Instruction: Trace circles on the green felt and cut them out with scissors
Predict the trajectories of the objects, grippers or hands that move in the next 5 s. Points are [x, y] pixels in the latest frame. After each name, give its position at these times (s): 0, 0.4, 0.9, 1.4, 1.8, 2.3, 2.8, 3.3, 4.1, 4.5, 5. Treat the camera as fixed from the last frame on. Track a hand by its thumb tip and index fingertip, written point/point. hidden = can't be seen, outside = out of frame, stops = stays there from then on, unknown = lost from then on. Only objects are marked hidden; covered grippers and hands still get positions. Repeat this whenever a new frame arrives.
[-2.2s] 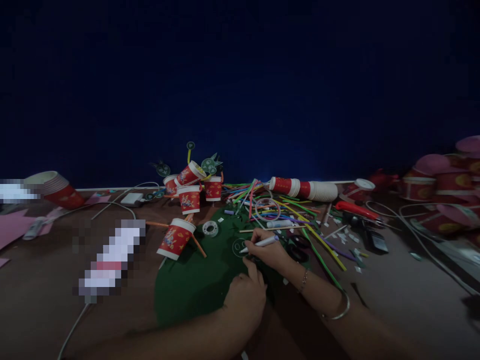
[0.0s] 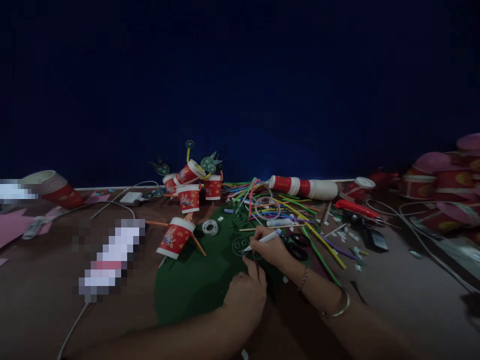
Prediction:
right hand: [251, 240]/[257, 243] [251, 239]/[256, 243] [250, 240]/[256, 244] [250, 240]/[255, 244] [249, 240]/[255, 244] [249, 238]/[256, 241] [250, 239]/[255, 242] [253, 228]/[260, 233] [254, 230]/[261, 238] [252, 233]/[259, 239] [251, 236]/[258, 240]

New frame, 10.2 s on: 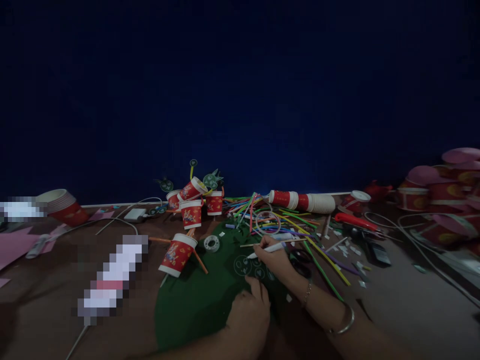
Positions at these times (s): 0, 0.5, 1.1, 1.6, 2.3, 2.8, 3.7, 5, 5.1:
white marker pen: [267, 250] [264, 253] [264, 252] [266, 250] [265, 247] [264, 247] [261, 245] stops
left hand: [260, 301]/[257, 284] [260, 301]/[257, 283] [260, 302]/[257, 284] [261, 302]/[257, 284] [268, 301]/[258, 282] [271, 302]/[255, 281] [270, 307]/[257, 279] stops

